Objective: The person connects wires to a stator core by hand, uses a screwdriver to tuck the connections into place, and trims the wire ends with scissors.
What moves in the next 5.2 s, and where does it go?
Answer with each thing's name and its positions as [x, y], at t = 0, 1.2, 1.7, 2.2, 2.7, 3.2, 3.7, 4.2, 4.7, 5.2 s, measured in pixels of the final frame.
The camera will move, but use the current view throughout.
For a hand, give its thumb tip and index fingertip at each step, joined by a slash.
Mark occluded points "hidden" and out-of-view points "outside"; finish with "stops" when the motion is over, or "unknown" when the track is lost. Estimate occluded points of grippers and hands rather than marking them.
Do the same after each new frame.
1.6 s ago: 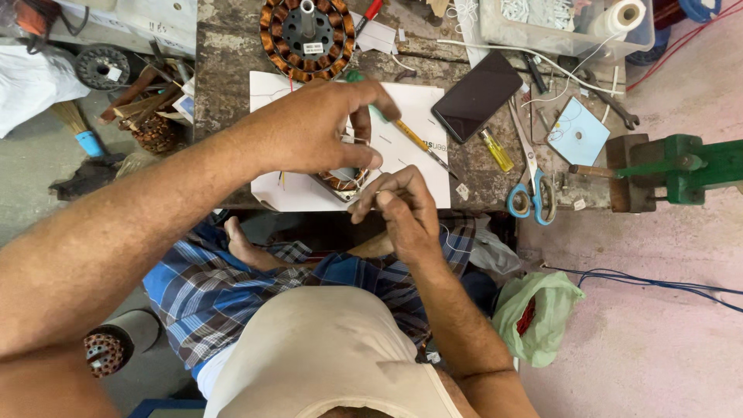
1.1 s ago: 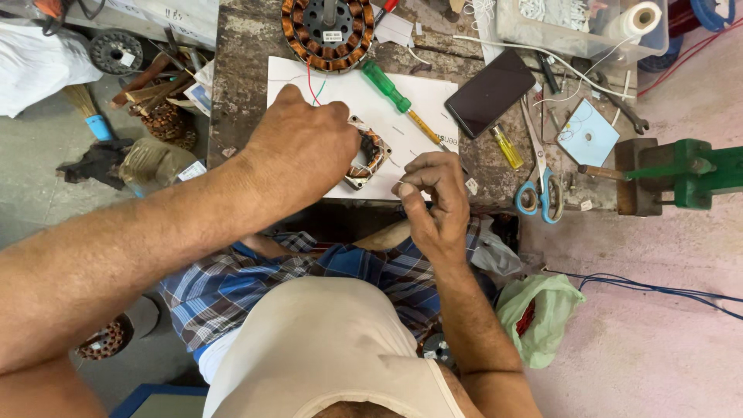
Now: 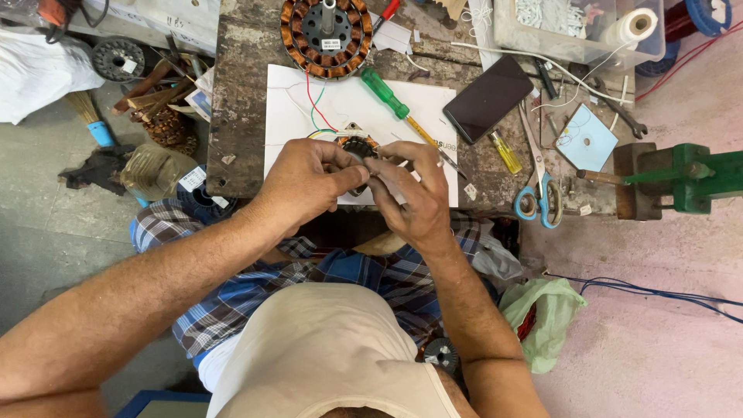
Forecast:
left hand: [364, 175]/[357, 179] [346, 178]/[339, 173] [341, 175]/[337, 172] [344, 194]/[338, 177] [343, 214]/[329, 195] [374, 197]/[333, 128] [359, 201]/[329, 138] [351, 189]/[344, 179] [355, 195]/[347, 190] [359, 196]/[350, 194]
right hand: [372, 182]/[374, 163] [404, 183]/[410, 184] [390, 181]/[395, 184] [380, 222]/[384, 206] [425, 355]/[426, 333] [417, 352]/[424, 329] [418, 328]/[426, 308] [408, 332]/[408, 311] [415, 323]/[421, 296] [530, 202]/[544, 196]

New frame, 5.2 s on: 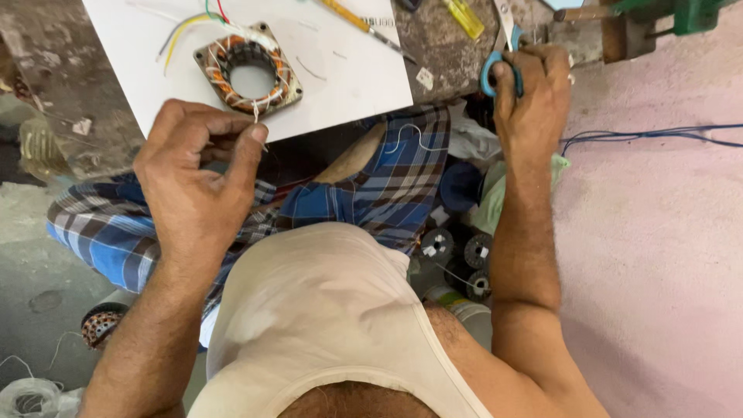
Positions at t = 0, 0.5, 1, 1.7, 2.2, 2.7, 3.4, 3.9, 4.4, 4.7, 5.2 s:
square stator core with copper windings and lead wires: [250, 73] [250, 73] [250, 73] [250, 73] [250, 73] [250, 73] [250, 73] [254, 62] [293, 42] [303, 45] [299, 44]
blue-handled scissors: [511, 37] [504, 87] [335, 188] [282, 154] [314, 139] [451, 31] outside [453, 20] stops
green-handled screwdriver: [333, 6] [333, 6] [333, 6] [333, 6] [333, 6] [333, 6] [333, 6] [377, 0] [462, 58] [432, 71] [402, 92]
left hand: [259, 132]/[246, 132] [257, 128]/[246, 130] [245, 122]/[233, 114] [243, 117]/[231, 111] [219, 107]/[204, 101] outside [256, 129]/[166, 1] [228, 102]/outside [332, 89]/outside [317, 71]/outside [311, 72]/[276, 2]
right hand: [497, 69]/[512, 55] [504, 130]/[520, 93] [377, 237]/[340, 184] [354, 176]/[289, 148] [354, 197]/[316, 131] [445, 98]/[451, 12] [377, 45]/[376, 0] [410, 33]/[417, 9] [462, 99]/[464, 60] [449, 103]/[442, 67] [450, 112]/[434, 87]

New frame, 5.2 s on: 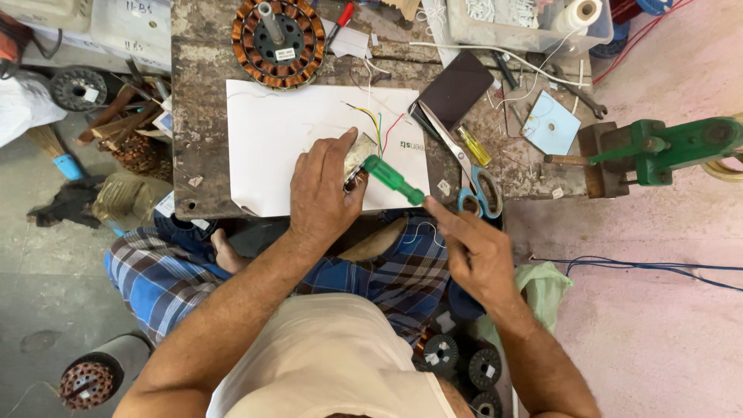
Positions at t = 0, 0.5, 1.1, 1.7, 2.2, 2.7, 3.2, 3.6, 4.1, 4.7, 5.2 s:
square stator core with copper windings and lead wires: [359, 159] [359, 167] [363, 175] [370, 180] [372, 191] [376, 184] [379, 175] [379, 172] [332, 146] [332, 159] [337, 162]
green-handled screwdriver: [425, 202] [431, 208] [430, 218] [449, 221] [451, 230] [487, 231] [443, 240] [447, 226] [415, 207] [404, 215] [419, 224]
left hand: [361, 178]/[352, 134] [362, 179]/[352, 136] [366, 182]/[356, 142] [377, 186]/[366, 149] [380, 189]/[371, 152] [379, 186]/[374, 147] [377, 187]/[375, 144] [378, 184]/[373, 142] [351, 167]/[312, 111] [345, 171]/[317, 134] [350, 177]/[325, 136]
right hand: [462, 222]/[451, 202] [452, 231]/[451, 204] [463, 239]/[460, 216] [476, 247]/[476, 216] [464, 253]/[457, 222] [477, 253]/[479, 222] [467, 259]/[460, 232] [465, 247]/[459, 219] [434, 224]/[432, 201] [446, 236]/[428, 214] [452, 242]/[443, 218]

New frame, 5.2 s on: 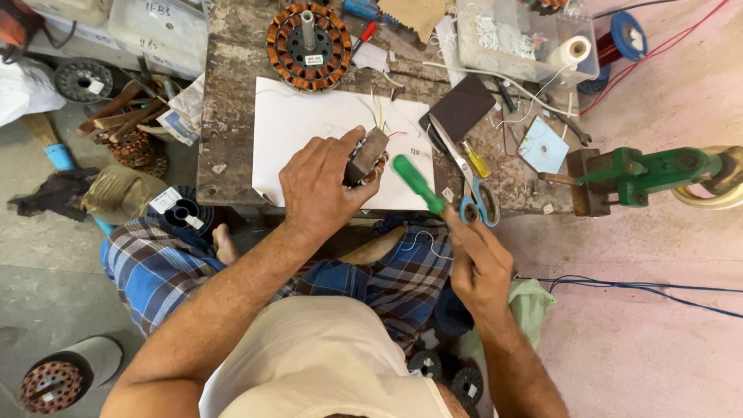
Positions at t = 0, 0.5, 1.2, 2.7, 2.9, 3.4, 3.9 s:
green-handled screwdriver: [443, 211] [470, 226] [450, 209] [444, 214] [436, 209] [460, 212] [454, 212]
left hand: [375, 173]/[361, 131] [376, 172]/[362, 131] [377, 169]/[358, 126] [387, 177]/[379, 118] [385, 178]/[376, 119] [380, 185]/[347, 94] [379, 184]/[342, 86]
right hand: [462, 238]/[457, 213] [464, 239]/[458, 212] [457, 229]/[455, 208] [464, 238]/[459, 215] [457, 234]/[452, 215] [466, 232]/[474, 209] [466, 231]/[460, 214]

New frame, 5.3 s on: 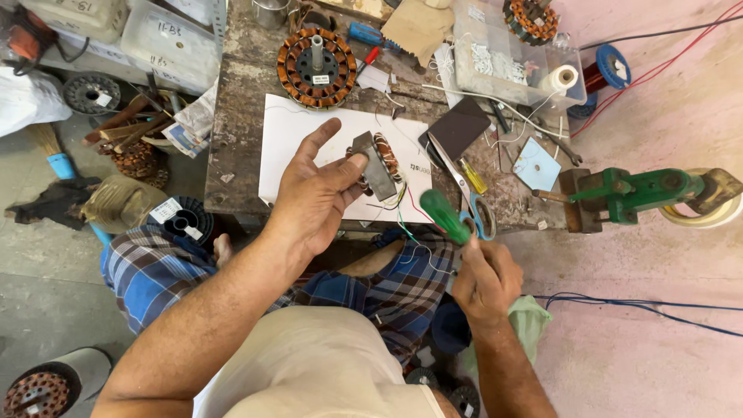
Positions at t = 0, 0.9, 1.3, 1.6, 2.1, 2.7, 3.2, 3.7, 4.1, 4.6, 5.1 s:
square stator core with copper windings and lead wires: [375, 166] [360, 170] [340, 181] [341, 176] [353, 173] [334, 166] [334, 172] [332, 178] [346, 185] [346, 187] [351, 169]
green-handled screwdriver: [467, 242] [496, 207] [407, 157] stops
left hand: [358, 157]/[337, 119] [318, 157]/[334, 125] [302, 141]/[321, 117] [305, 140]/[318, 120] [332, 149]/[324, 114] [291, 132]/[309, 123] [292, 140]/[315, 129] [298, 140]/[324, 139] [305, 155]/[331, 149] [325, 178]/[324, 154] [326, 182]/[320, 168]
right hand: [466, 238]/[461, 225] [486, 216]/[495, 203] [427, 183]/[415, 162] [428, 165]/[428, 144] [360, 187]/[368, 138] [381, 180]/[369, 155] [387, 173]/[369, 149] [334, 241]/[371, 143] [347, 234]/[387, 158] [343, 233]/[375, 167] [351, 204]/[368, 166]

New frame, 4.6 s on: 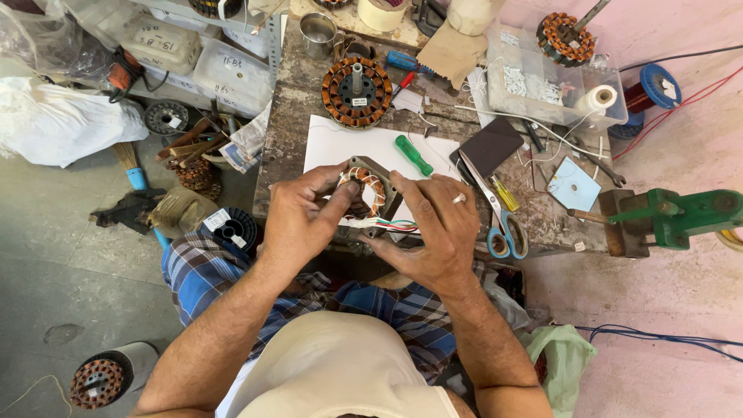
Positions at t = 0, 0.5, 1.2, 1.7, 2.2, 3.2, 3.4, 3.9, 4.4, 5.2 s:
square stator core with copper windings and lead wires: [370, 197] [376, 181] [367, 178] [355, 186] [363, 183] [360, 191] [363, 191] [360, 188] [359, 186] [359, 193]
left hand: [351, 189]/[352, 168] [352, 192]/[347, 180] [356, 195]/[353, 188] [342, 206]/[339, 194] [339, 223]/[337, 209] [356, 213]/[355, 200] [355, 212]/[356, 200] [361, 213]/[359, 201] [359, 209]/[359, 199] [342, 196]/[343, 166]
right hand: [365, 241]/[396, 178] [375, 215]/[391, 177] [358, 213]/[372, 171] [370, 202]/[367, 198] [363, 220]/[367, 192] [378, 210]/[376, 188] [379, 205]/[375, 181] [372, 212]/[367, 191] [367, 208]/[369, 191] [369, 226]/[385, 180]

